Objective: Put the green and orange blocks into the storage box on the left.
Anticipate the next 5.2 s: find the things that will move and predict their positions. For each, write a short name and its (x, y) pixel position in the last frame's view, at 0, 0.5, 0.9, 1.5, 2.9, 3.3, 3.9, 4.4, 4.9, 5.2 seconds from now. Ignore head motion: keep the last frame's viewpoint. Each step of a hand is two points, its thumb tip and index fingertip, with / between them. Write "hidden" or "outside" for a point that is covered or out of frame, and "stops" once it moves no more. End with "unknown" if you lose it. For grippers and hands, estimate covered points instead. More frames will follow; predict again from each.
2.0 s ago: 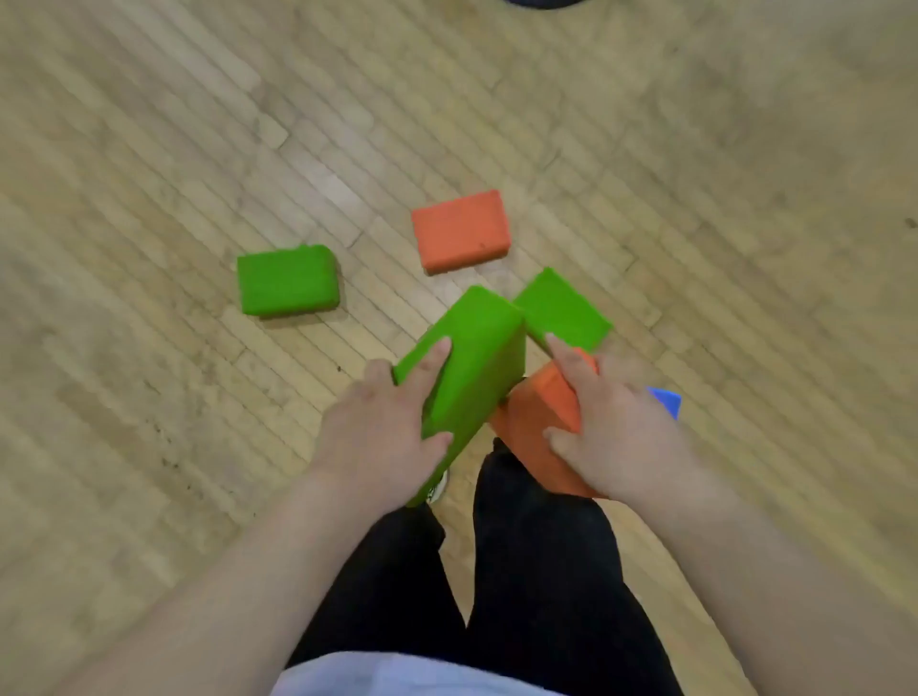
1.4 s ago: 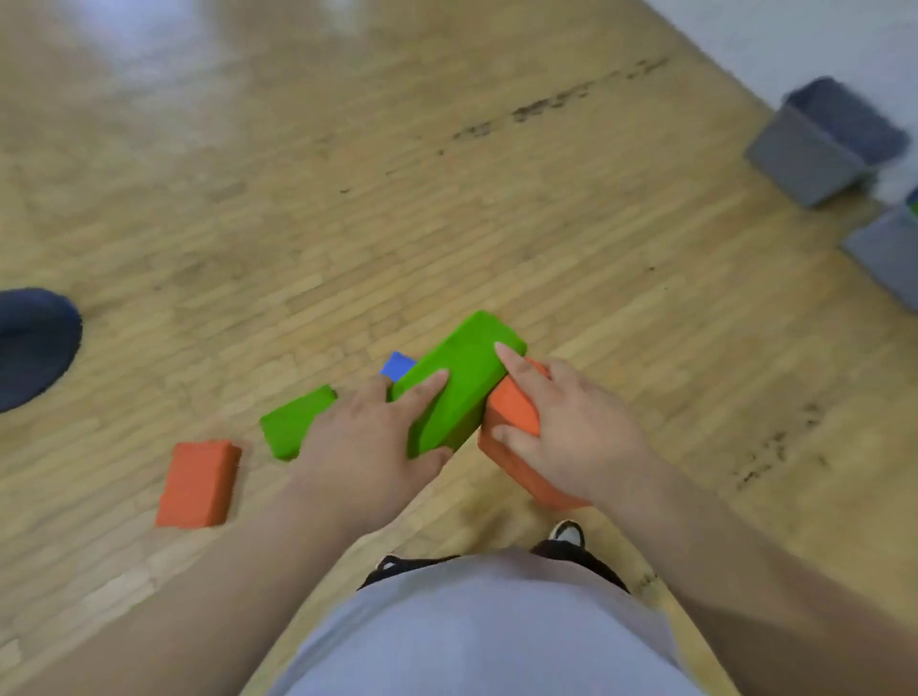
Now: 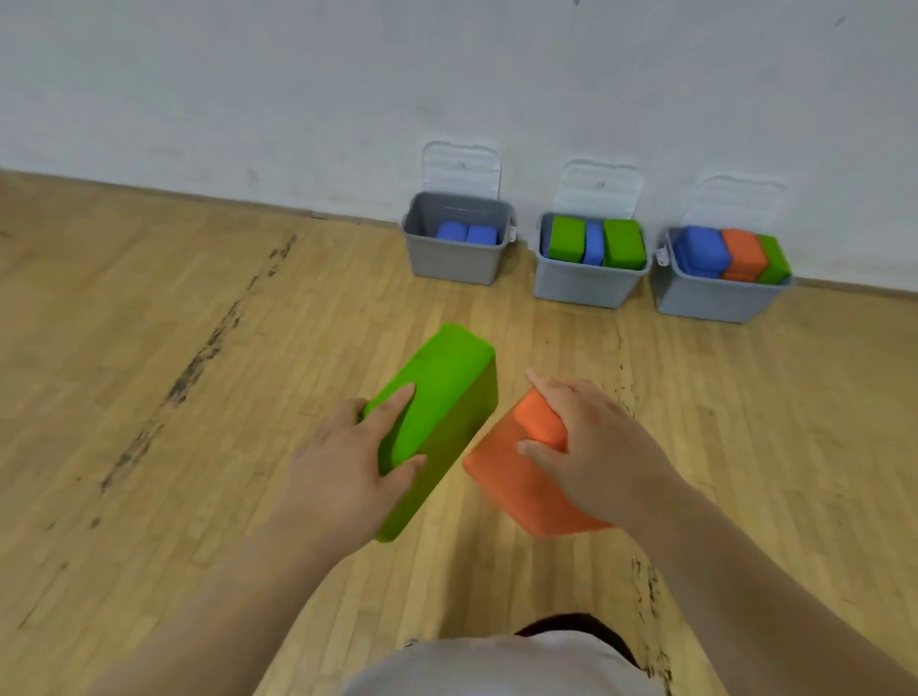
green foam block: (433, 426) (449, 250) (453, 174) (422, 109) (450, 223) (450, 222) (450, 222) (450, 222) hidden hidden
orange foam block: (534, 466) (523, 333) (521, 252) (493, 198) (493, 258) (487, 258) (487, 258) (487, 258) hidden hidden
left hand: (425, 444)/(400, 367) (439, 254)/(416, 217) (442, 175)/(422, 156) (411, 106)/(404, 93) (447, 226)/(438, 218) (441, 192)/(433, 186) (443, 118)/(420, 112) (447, 163)/(414, 170) (559, 285)/(566, 326) (594, 324)/(621, 373)
right hand: (522, 436)/(534, 361) (514, 264)/(516, 224) (519, 181)/(517, 148) (484, 119)/(491, 100) (477, 212)/(476, 201) (463, 192)/(467, 185) (464, 117)/(459, 112) (449, 151)/(419, 154) (514, 260)/(473, 286) (537, 307)/(506, 349)

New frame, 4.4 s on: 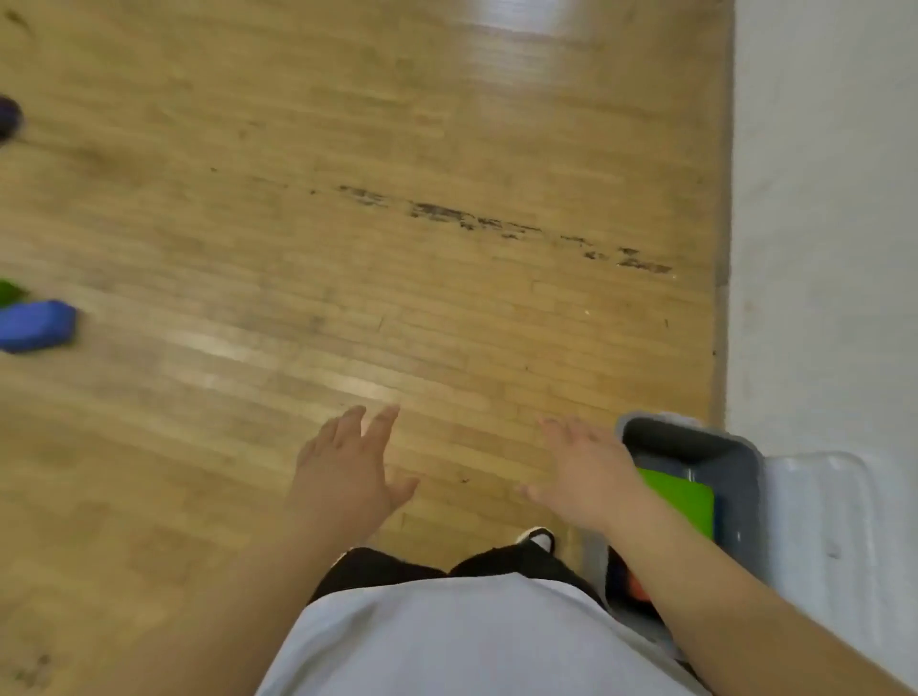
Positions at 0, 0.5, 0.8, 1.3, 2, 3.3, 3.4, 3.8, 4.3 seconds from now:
left hand: (420, 466)/(390, 391) outside outside outside outside outside outside outside outside
right hand: (515, 480)/(540, 412) (14, 578)/(23, 485) outside outside outside outside outside outside outside

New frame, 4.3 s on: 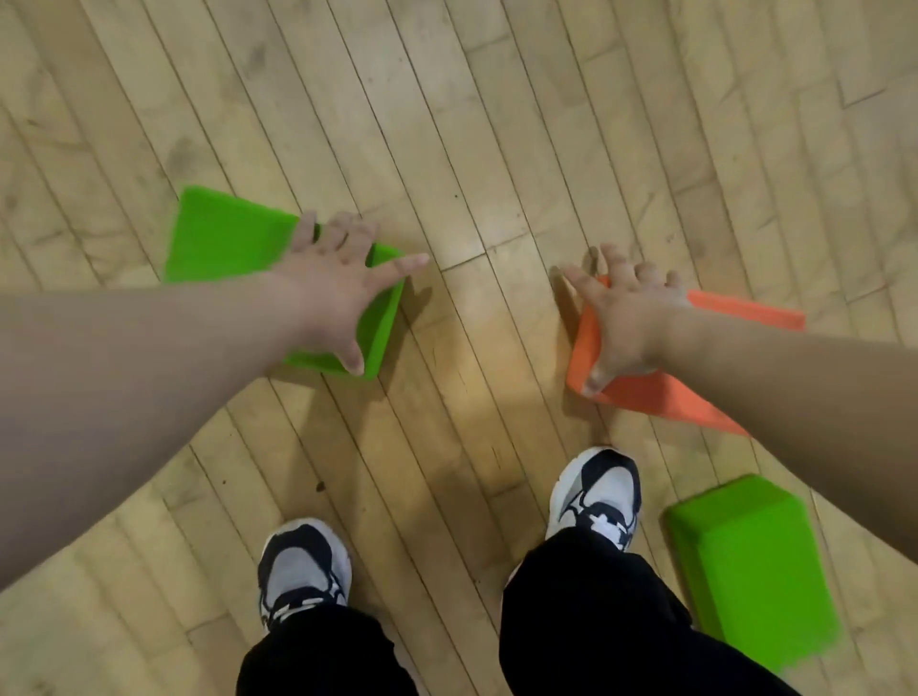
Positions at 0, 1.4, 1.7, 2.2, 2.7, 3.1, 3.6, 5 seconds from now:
green foam block: (280, 280) hidden hidden hidden hidden hidden hidden outside
orange foam block: (681, 359) hidden hidden hidden hidden hidden hidden outside

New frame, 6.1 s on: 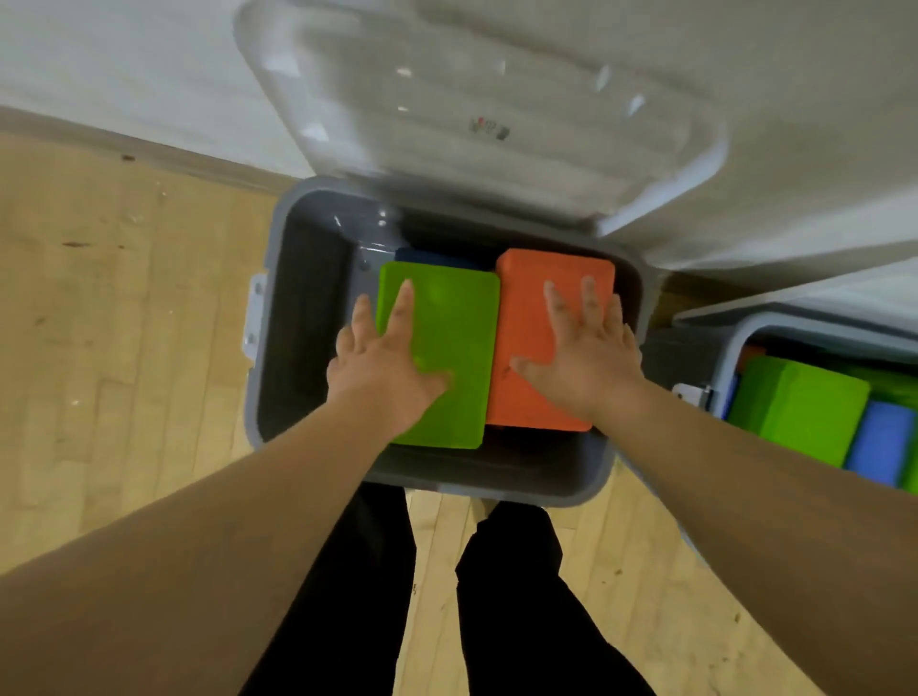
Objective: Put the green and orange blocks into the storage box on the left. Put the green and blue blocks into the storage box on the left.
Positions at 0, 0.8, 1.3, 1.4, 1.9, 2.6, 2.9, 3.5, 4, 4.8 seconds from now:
green foam block: (438, 353) (419, 374) stops
orange foam block: (552, 340) (567, 266) stops

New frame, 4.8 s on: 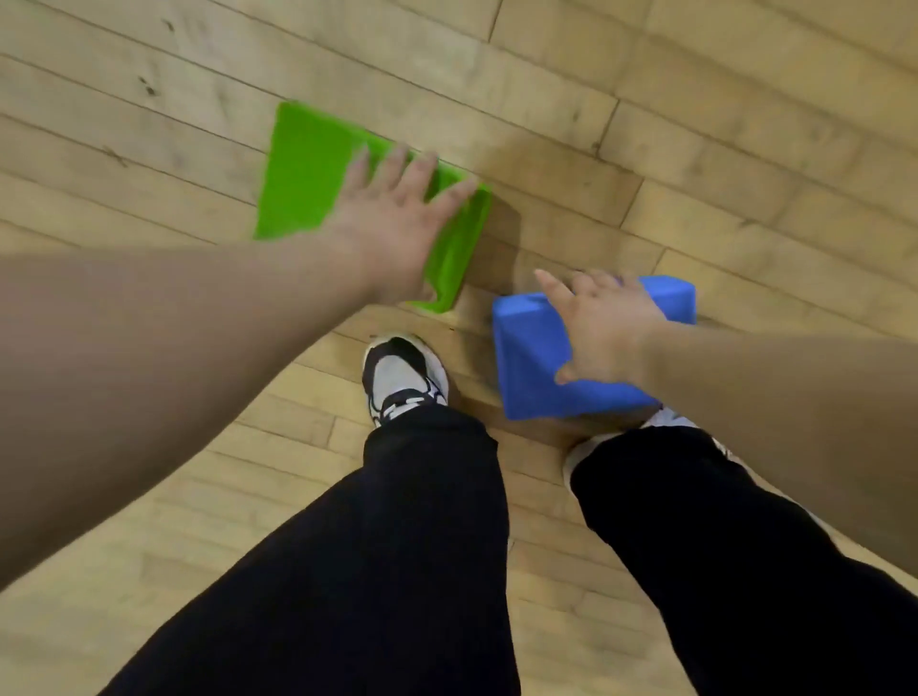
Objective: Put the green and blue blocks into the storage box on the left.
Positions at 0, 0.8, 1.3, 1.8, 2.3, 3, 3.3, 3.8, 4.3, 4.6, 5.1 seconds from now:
green foam block: (366, 205) (822, 536) hidden hidden hidden hidden hidden hidden hidden outside outside
blue foam block: (588, 349) outside hidden hidden hidden hidden hidden hidden outside outside outside
left hand: (437, 297)/(470, 170) outside unknown
right hand: (553, 384)/(541, 267) outside unknown

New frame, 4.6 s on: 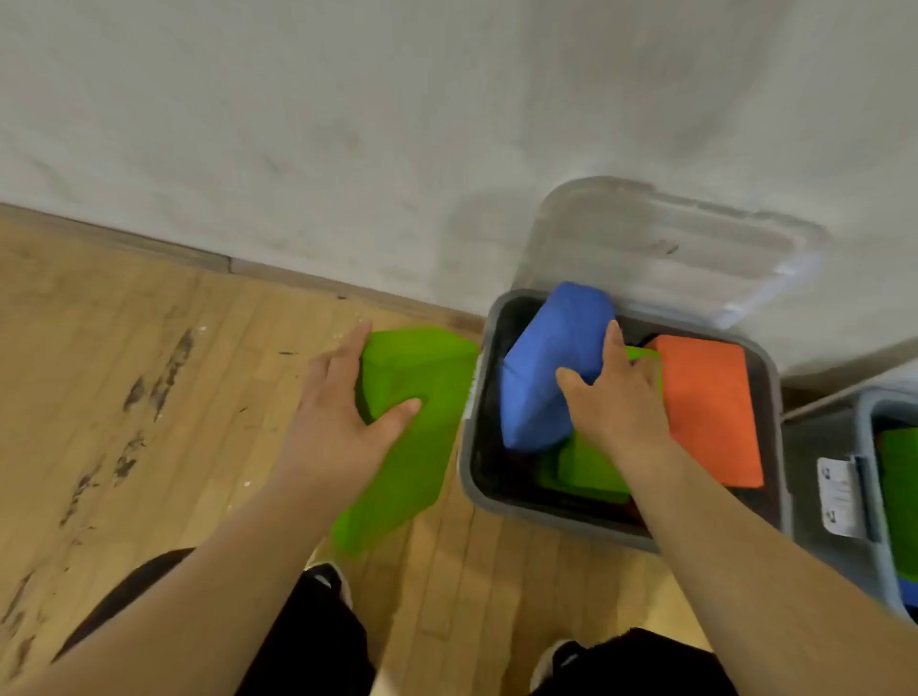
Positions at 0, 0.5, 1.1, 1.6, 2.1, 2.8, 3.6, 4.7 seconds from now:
green foam block: (404, 428) (428, 371) (426, 363) (430, 360) (533, 362) (568, 434) (543, 430) (513, 436)
blue foam block: (554, 367) (522, 345) (526, 344) (515, 365) (515, 371) (516, 384) stops
left hand: (414, 393)/(357, 313) (440, 363)/(423, 302) (437, 354)/(427, 295) (442, 356)/(437, 292) (496, 344)/(486, 266) (480, 405)/(494, 350) (528, 364)/(533, 332) (513, 430)/(526, 377)
right hand: (567, 367)/(619, 321) (505, 372)/(540, 334) (514, 340)/(548, 299) (499, 368)/(523, 326) (548, 381)/(597, 287) (591, 388)/(586, 347) (557, 403)/(591, 356) (571, 421)/(619, 358)

